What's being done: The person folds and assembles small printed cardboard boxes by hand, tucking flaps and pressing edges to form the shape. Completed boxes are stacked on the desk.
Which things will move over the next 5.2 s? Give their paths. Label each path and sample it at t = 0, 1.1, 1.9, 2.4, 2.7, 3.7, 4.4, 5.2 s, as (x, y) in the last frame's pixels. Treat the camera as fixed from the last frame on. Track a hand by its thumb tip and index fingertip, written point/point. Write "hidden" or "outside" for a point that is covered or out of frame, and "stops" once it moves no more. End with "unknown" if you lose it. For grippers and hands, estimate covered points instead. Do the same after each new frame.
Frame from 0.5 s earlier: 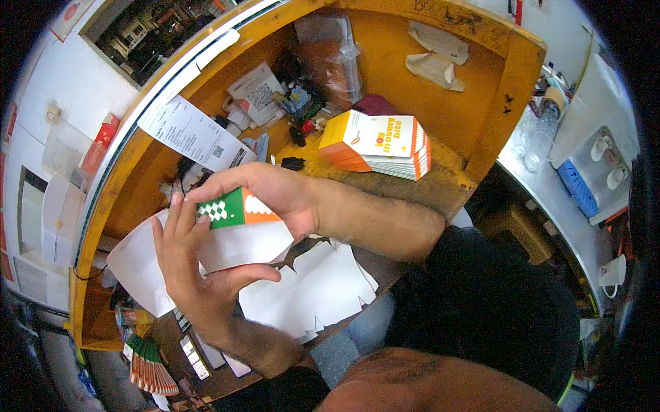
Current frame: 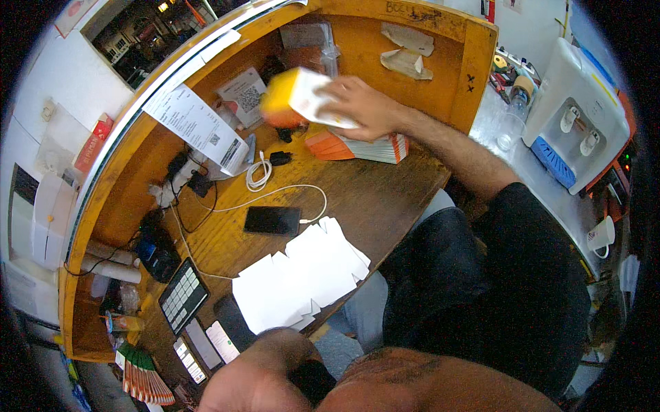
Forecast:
folded printed cardboard box: (304, 100) (356, 135) (351, 133) stops
flat printed cardboard box blank: (299, 273) (299, 273) (299, 273) (299, 273) (293, 276) (222, 245) (75, 207) (55, 269)
left hand: outside outside outside outside outside (181, 345)/(176, 269) (114, 281)/(113, 244) (191, 259)/(151, 253)
right hand: (338, 129)/(319, 109) (370, 153)/(360, 123) (351, 147)/(339, 115) (334, 272)/(319, 234) (336, 274)/(319, 229) (279, 212)/(275, 198) (208, 249)/(177, 222) (215, 263)/(174, 212)

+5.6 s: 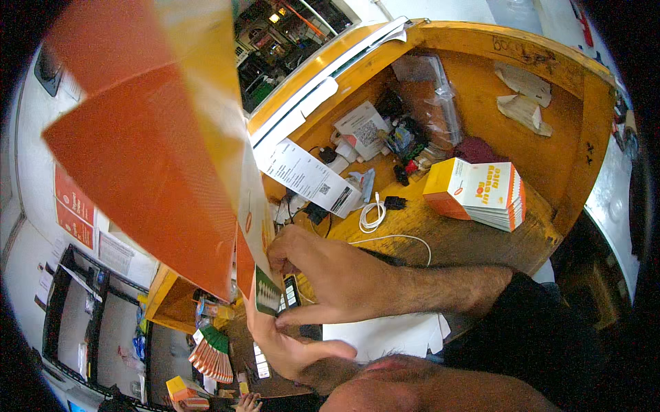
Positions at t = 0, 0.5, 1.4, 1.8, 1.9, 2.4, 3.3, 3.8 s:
flat printed cardboard box blank: (196, 154) (215, 150) (204, 261) (201, 258) (200, 267) (204, 280) (209, 284) (220, 276)
left hand: (353, 342)/(265, 271) (285, 285)/(279, 258) (287, 275)/(285, 268) (282, 278)/(284, 270) (277, 282)/(278, 267) (285, 277)/(285, 263) (294, 276)/(266, 260) (291, 290)/(262, 269)
right hand: (287, 318)/(270, 255) (296, 249)/(287, 229) (297, 264)/(299, 260) (299, 268)/(298, 262) (301, 275)/(298, 265) (302, 272)/(299, 262) (300, 287)/(297, 270) (299, 296)/(288, 274)

